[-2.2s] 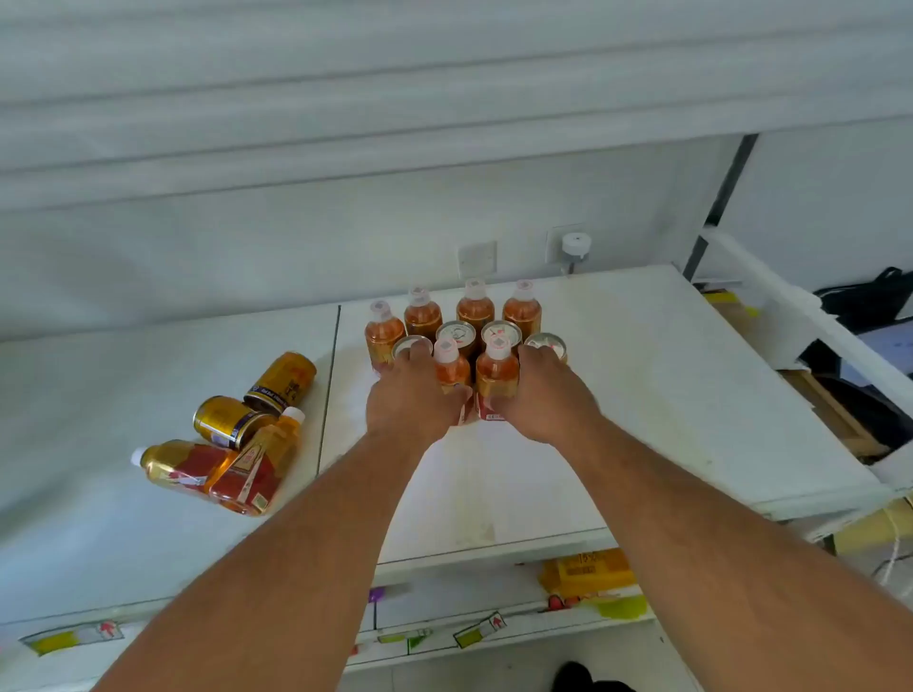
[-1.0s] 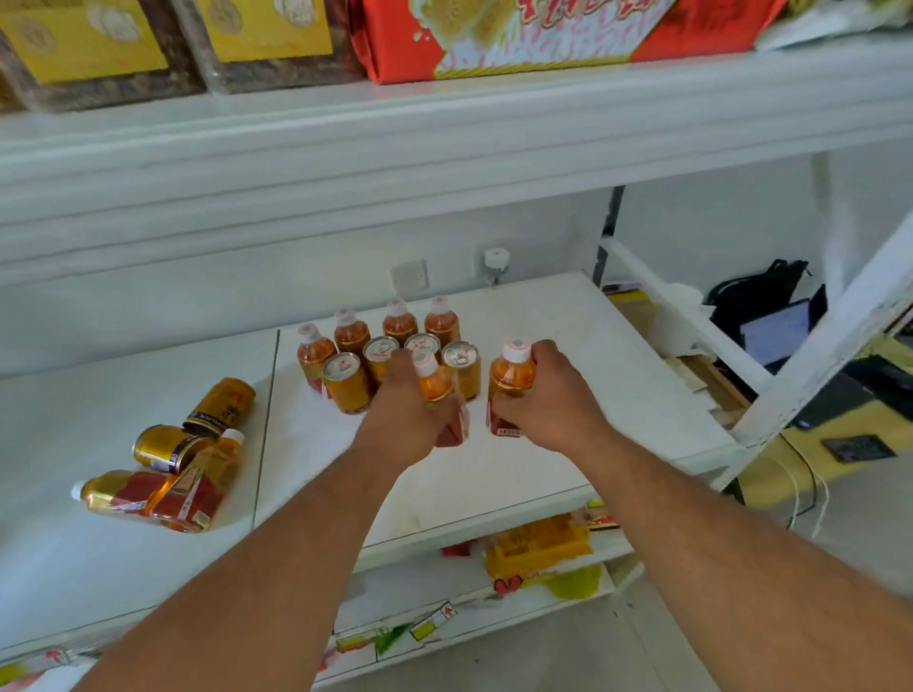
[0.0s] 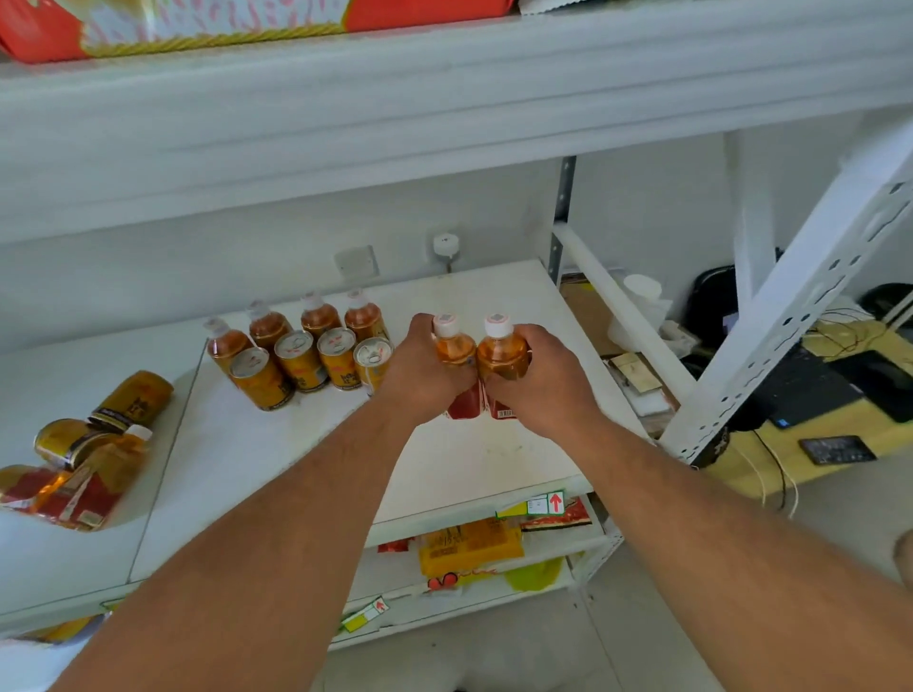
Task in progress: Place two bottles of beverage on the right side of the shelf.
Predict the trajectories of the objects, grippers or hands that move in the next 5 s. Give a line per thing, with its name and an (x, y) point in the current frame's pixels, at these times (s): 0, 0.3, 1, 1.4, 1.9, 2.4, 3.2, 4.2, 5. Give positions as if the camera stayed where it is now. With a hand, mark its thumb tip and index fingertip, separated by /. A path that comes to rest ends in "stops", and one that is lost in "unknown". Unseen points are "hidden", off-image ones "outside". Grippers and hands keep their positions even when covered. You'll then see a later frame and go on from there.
amber tea bottle with white cap: (456, 367) (467, 340) (490, 290) (495, 284) (499, 271) (500, 278) stops
amber tea bottle with white cap: (504, 367) (513, 329) (539, 289) (538, 279) (534, 266) (532, 274) stops
left hand: (470, 364)/(441, 321) (480, 339)/(457, 296) (506, 288)/(482, 265) (510, 285)/(490, 264) (512, 272)/(496, 251) (514, 294)/(498, 269) (432, 379)/(410, 337) (238, 435)/(215, 399) (287, 319)/(282, 271)
right hand: (480, 371)/(503, 332) (493, 336)/(518, 303) (528, 290)/(547, 272) (526, 282)/(543, 266) (526, 268)/(537, 254) (528, 289)/(539, 264) (446, 366)/(468, 329) (295, 417)/(333, 376) (334, 315)/(368, 292)

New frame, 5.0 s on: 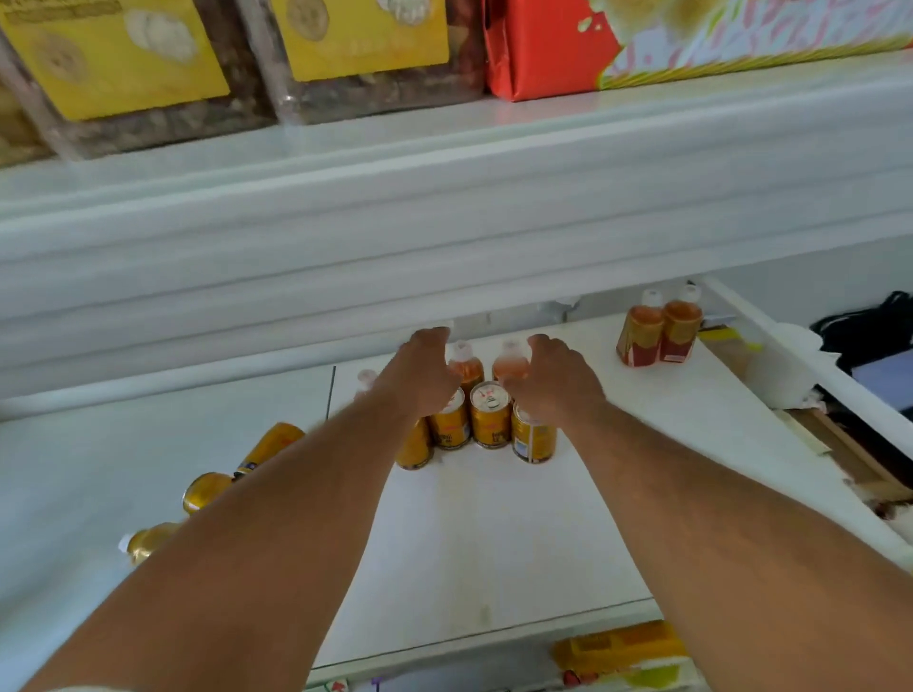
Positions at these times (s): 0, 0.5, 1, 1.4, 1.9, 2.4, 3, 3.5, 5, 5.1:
amber tea bottle with white cap: (466, 370) (476, 360) (490, 346) (525, 371) (609, 411) (715, 423) (680, 377) (685, 357) (658, 356) (658, 354)
amber tea bottle with white cap: (511, 367) (507, 364) (542, 346) (579, 381) (672, 411) (782, 379) (776, 363) (764, 343) (708, 347) (706, 346)
right hand: (506, 370)/(533, 345) (501, 360)/(510, 366) (541, 312)/(552, 308) (580, 315)/(586, 306) (711, 312)/(677, 345) (843, 300)/(820, 310) (784, 307)/(784, 306) (759, 307)/(769, 305) (694, 354)/(706, 332) (696, 361)/(706, 336)

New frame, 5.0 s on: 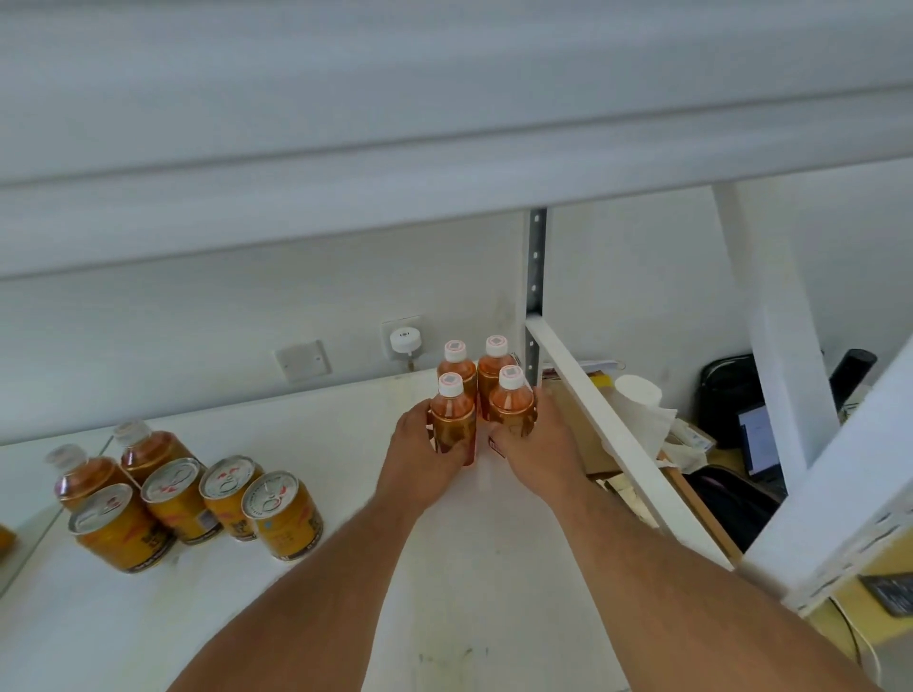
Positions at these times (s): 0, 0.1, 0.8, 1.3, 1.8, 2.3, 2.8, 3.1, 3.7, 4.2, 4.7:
amber tea bottle with white cap: (90, 482) (90, 482) (90, 482) (90, 482) (90, 482) (90, 482) (90, 482) (90, 482) (90, 482) (98, 489) (67, 462)
amber tea bottle with white cap: (151, 454) (151, 454) (151, 454) (151, 454) (151, 454) (151, 454) (151, 454) (151, 454) (151, 454) (146, 452) (140, 423)
left hand: (472, 435)/(438, 398) (466, 432)/(437, 398) (446, 447)/(410, 404) (338, 520)/(294, 438) outside outside outside outside (33, 536)/(22, 457) (84, 524)/(101, 470) (56, 491)/(53, 447)
right hand: (480, 419)/(506, 391) (487, 426)/(506, 395) (506, 442)/(536, 410) (394, 521)/(437, 467) outside/(218, 690) outside outside outside (46, 495)/(150, 438) (107, 472)/(125, 466) (97, 419)/(132, 412)

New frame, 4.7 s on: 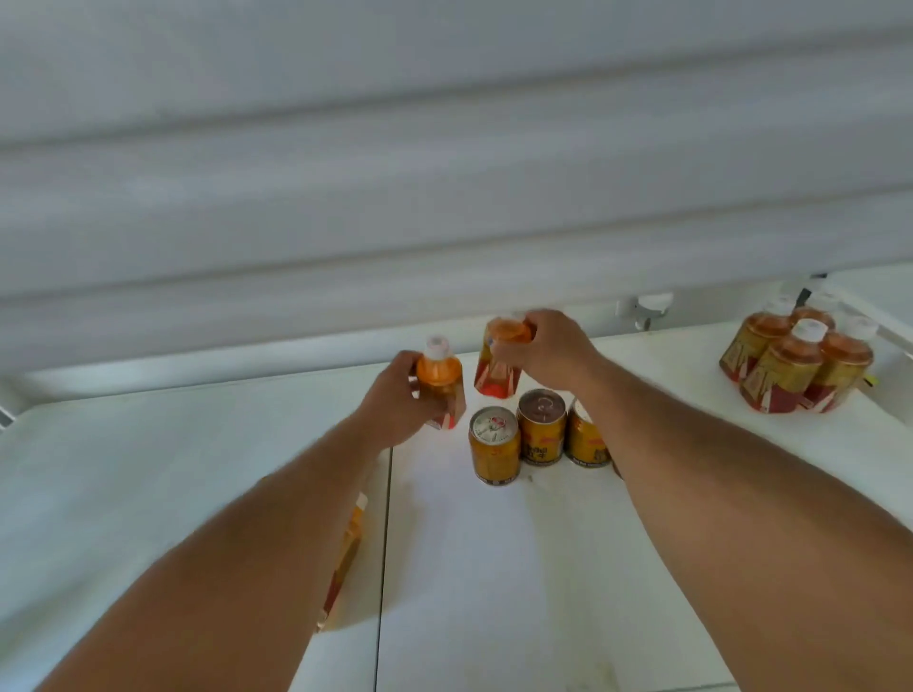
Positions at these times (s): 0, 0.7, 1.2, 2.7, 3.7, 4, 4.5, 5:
amber tea bottle with white cap: (441, 384) (569, 398) (848, 539) outside (829, 404) stops
amber tea bottle with white cap: (502, 354) (685, 357) outside outside (911, 391) (897, 396) (883, 398) (883, 401)
left hand: (442, 408)/(431, 370) (589, 425)/(560, 362) (904, 600)/(815, 477) outside/(908, 405) (867, 420)/(814, 377) (865, 415)/(814, 375) (870, 414)/(814, 379) (858, 437)/(786, 387)
right hand: (494, 346)/(509, 343) (675, 344)/(695, 342) outside outside (902, 387)/(904, 361) (884, 391)/(883, 365) (885, 416)/(885, 383) outside

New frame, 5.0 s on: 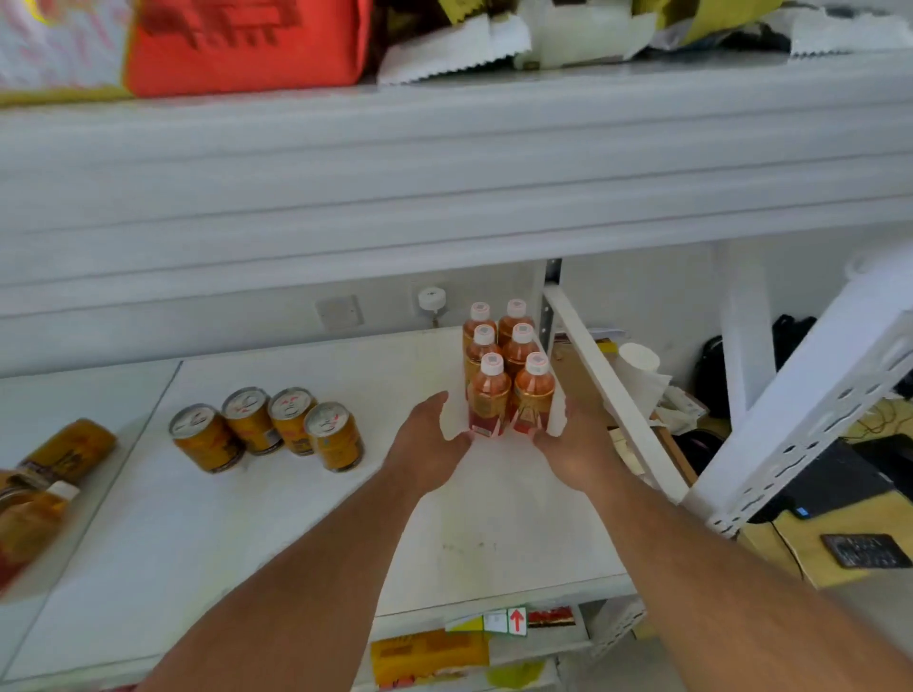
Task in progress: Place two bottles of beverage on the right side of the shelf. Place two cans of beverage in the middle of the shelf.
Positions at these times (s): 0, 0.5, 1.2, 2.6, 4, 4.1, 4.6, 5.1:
gold drink can: (295, 421) (295, 421) (295, 421) (288, 421) (348, 452) (353, 451) (366, 411) (378, 376)
gold drink can: (335, 437) (335, 437) (335, 437) (332, 434) (422, 442) (426, 437) (419, 400) (416, 370)
left hand: (472, 427)/(442, 385) (410, 484)/(373, 418) (223, 597)/(185, 503) (273, 443)/(261, 371) (349, 464)/(329, 397) (355, 466)/(335, 397) (367, 422)/(352, 364) (383, 386)/(372, 355)
right hand: (531, 429)/(550, 409) (455, 487)/(475, 427) (300, 583)/(361, 478) (296, 458)/(358, 402) (385, 461)/(426, 416) (395, 455)/(433, 412) (398, 415)/(426, 373) (399, 379)/(427, 343)

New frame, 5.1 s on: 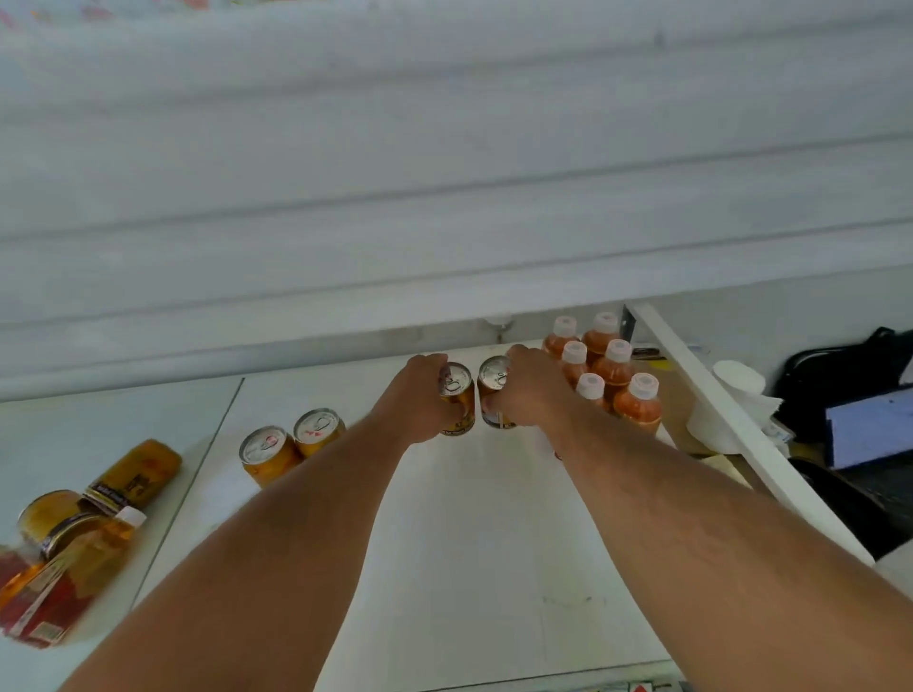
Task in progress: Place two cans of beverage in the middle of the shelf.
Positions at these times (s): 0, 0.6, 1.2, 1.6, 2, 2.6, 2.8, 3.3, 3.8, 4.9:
gold drink can: (321, 434) (321, 434) (321, 434) (321, 434) (321, 434) (321, 434) (321, 434) (321, 434) (321, 434) (380, 490)
gold drink can: (271, 455) (271, 455) (271, 455) (271, 455) (271, 455) (271, 455) (271, 455) (271, 455) (271, 455) (296, 483)
left hand: (465, 410)/(449, 375) (461, 403)/(449, 384) (445, 409)/(418, 351) (425, 487)/(409, 414) (365, 674)/(330, 555) outside outside (139, 685)/(130, 569) (232, 528)/(204, 460) (301, 509)/(273, 457)
right hand: (483, 402)/(510, 362) (478, 394)/(507, 360) (480, 408)/(511, 365) (440, 494)/(473, 438) (413, 658)/(459, 544) outside/(287, 667) outside/(234, 670) (196, 642)/(289, 533) (273, 512)/(334, 457) (338, 515)/(386, 441)

